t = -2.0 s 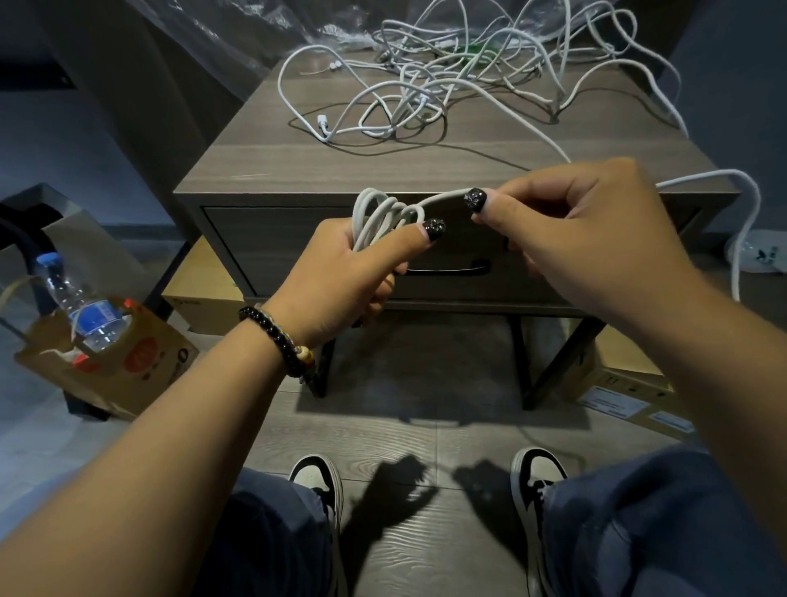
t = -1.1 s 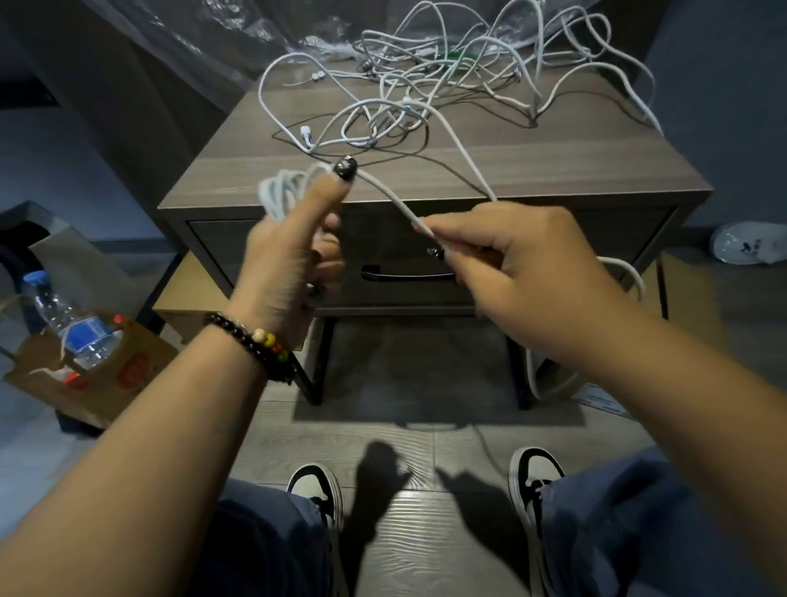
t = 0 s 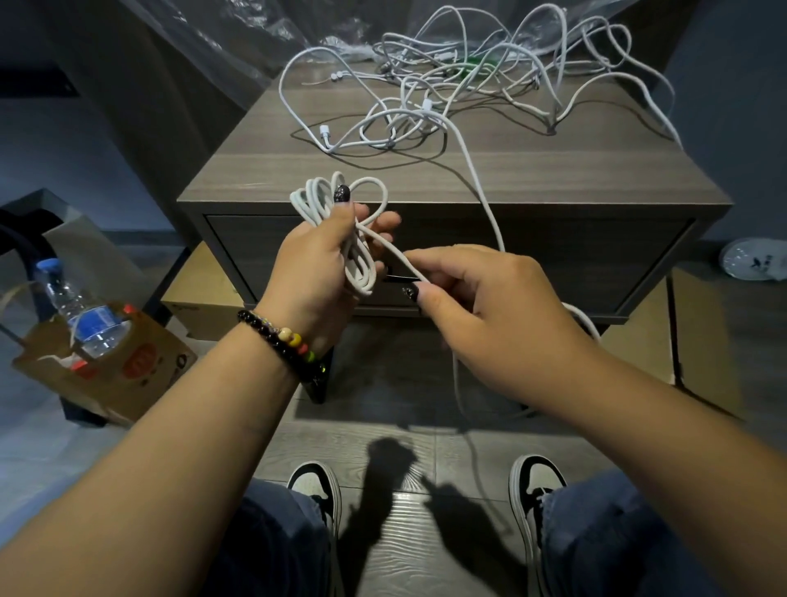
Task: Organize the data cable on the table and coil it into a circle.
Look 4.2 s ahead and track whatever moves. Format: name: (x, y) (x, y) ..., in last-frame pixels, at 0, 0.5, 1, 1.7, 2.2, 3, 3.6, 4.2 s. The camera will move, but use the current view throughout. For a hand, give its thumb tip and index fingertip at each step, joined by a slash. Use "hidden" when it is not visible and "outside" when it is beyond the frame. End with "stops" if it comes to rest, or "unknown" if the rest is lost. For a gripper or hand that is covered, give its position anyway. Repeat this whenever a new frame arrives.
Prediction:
long white data cable: (348, 231) (325, 213) (330, 212) (326, 217) (322, 215) (293, 228) (355, 276) (403, 305)
left hand: (350, 199)/(374, 206) (362, 194)/(358, 189) (400, 234)/(361, 212) (386, 233)/(371, 228) (377, 204)/(363, 222) (252, 159)/(307, 186) (374, 199)/(388, 260) (436, 234)/(449, 294)
right hand: (417, 285)/(387, 256) (401, 316)/(365, 292) (390, 343)/(352, 319) (387, 351)/(354, 335) (389, 349)/(356, 333) (402, 392)/(362, 402) (442, 279)/(443, 285) (451, 247)/(448, 242)

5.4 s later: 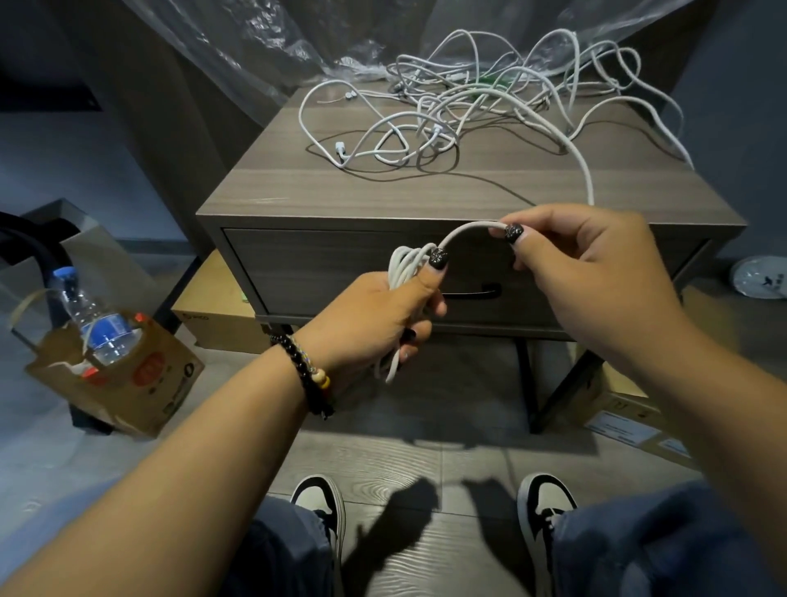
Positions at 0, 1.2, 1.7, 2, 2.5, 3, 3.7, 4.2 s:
long white data cable: (408, 273) (388, 291) (401, 270) (384, 274) (352, 254) (315, 243) (314, 244) (345, 251)
left hand: (449, 258)/(445, 312) (422, 221)/(421, 280) (438, 268)/(427, 299) (389, 224)/(406, 266) (330, 199)/(372, 223) (335, 187)/(348, 198) (339, 178)/(331, 206) (393, 253)/(411, 239)
right hand: (516, 230)/(492, 222) (457, 296)/(438, 294) (423, 335)/(415, 337) (423, 327)/(392, 314) (403, 378)/(398, 386) (429, 355)/(429, 366) (456, 330)/(446, 333) (474, 280)/(474, 282)

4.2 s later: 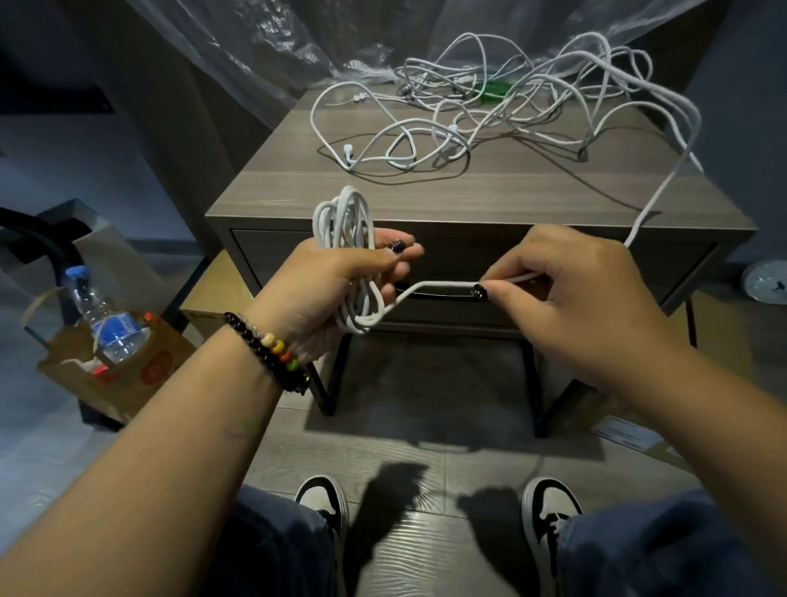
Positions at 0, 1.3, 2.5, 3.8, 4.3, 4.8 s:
long white data cable: (352, 252) (364, 271) (374, 255) (363, 245) (355, 240) (360, 244)
left hand: (399, 255)/(417, 242) (416, 251)/(442, 254) (420, 232)/(424, 271) (422, 249)/(421, 245) (409, 257)/(401, 250) (391, 223)/(409, 239)
right hand: (480, 283)/(480, 284) (481, 275)/(465, 267) (470, 289)/(449, 282) (433, 293)/(418, 296) (427, 298)/(427, 305) (415, 315)/(413, 314)

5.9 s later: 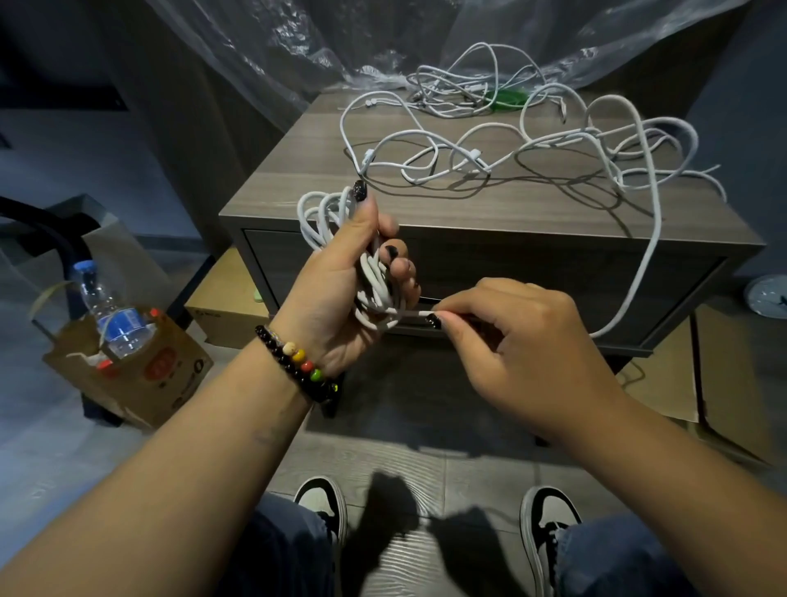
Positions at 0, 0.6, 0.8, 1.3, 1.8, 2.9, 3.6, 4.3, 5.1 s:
long white data cable: (366, 265) (339, 235) (302, 218) (357, 208) (465, 188) (303, 189) (304, 165) (289, 183) (294, 205)
left hand: (372, 193)/(392, 226) (362, 183)/(379, 215) (330, 163)/(347, 194) (401, 191)/(420, 211) (509, 174)/(518, 187) (310, 125)/(318, 127) (330, 143)/(350, 150) (286, 118)/(301, 124) (314, 175)/(332, 188)
right hand: (442, 311)/(435, 310) (464, 316)/(451, 310) (557, 256)/(526, 216) (593, 178)/(712, 87) (505, 176)/(524, 174) (535, 66)/(543, 74) (489, 104)/(467, 36) (467, 47)/(463, 52) outside

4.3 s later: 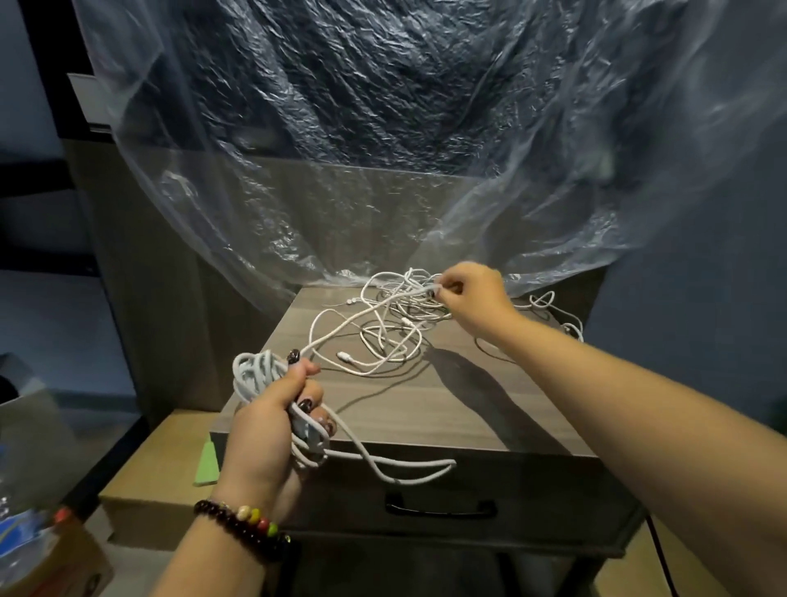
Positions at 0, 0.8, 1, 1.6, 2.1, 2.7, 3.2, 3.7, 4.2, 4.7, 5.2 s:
long white data cable: (289, 400) (300, 435) (311, 428) (368, 463) (317, 455) (407, 508) (444, 527) (445, 519) (464, 541) (478, 545) (464, 553)
left hand: (304, 358)/(319, 368) (318, 400)/(333, 410) (329, 395)/(347, 400) (382, 401)/(406, 408) (310, 386)/(335, 417) (438, 455)/(466, 467) (490, 509)/(503, 537) (481, 528)/(478, 556) outside/(518, 548) outside/(510, 529) outside/(456, 508)
right hand: (438, 289)/(434, 290) (399, 203)/(391, 218) (435, 269)/(414, 267) (503, 450)/(474, 434) (471, 572)/outside (504, 494)/(492, 484) (506, 478)/(498, 473) (510, 494)/(502, 484) (483, 545)/(462, 487) (482, 502)/(475, 493) (496, 565)/(450, 496)

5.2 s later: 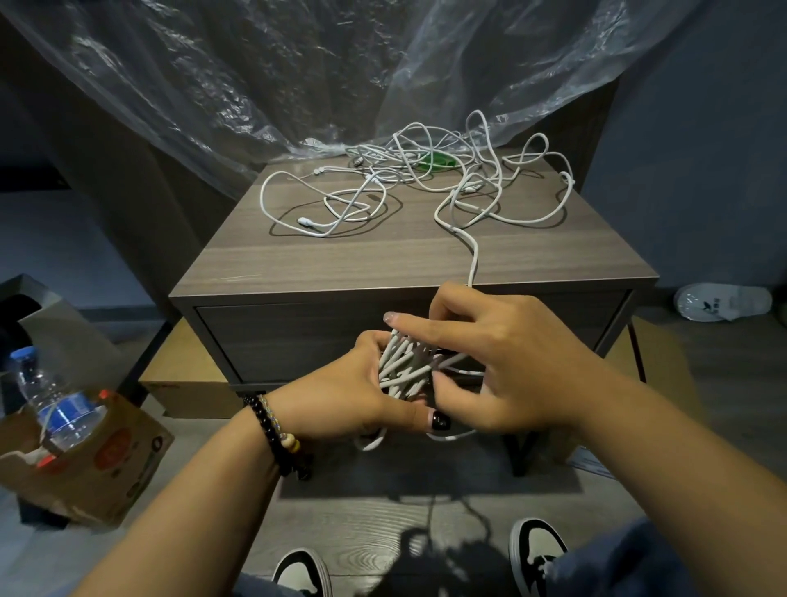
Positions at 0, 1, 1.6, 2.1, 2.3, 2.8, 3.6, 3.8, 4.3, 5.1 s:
long white data cable: (406, 367) (402, 355) (379, 332) (342, 307) (363, 322) (383, 345) (343, 317) (344, 314) (347, 314) (282, 293)
left hand: (439, 428)/(412, 340) (433, 386)/(404, 312) (431, 357)/(421, 361) (384, 299)/(381, 323) (399, 302)/(396, 340) (395, 284)/(418, 346) (354, 291)/(372, 320) (377, 305)/(384, 322) (362, 281)/(379, 310) (302, 255)/(316, 287)
right hand: (431, 371)/(388, 319) (434, 324)/(392, 298) (443, 304)/(433, 311) (464, 291)/(452, 296) (449, 291)/(438, 289) (429, 319)/(416, 318) (428, 338)/(405, 339) (424, 345)/(405, 347) (420, 348)/(401, 350) (416, 371)/(450, 406)

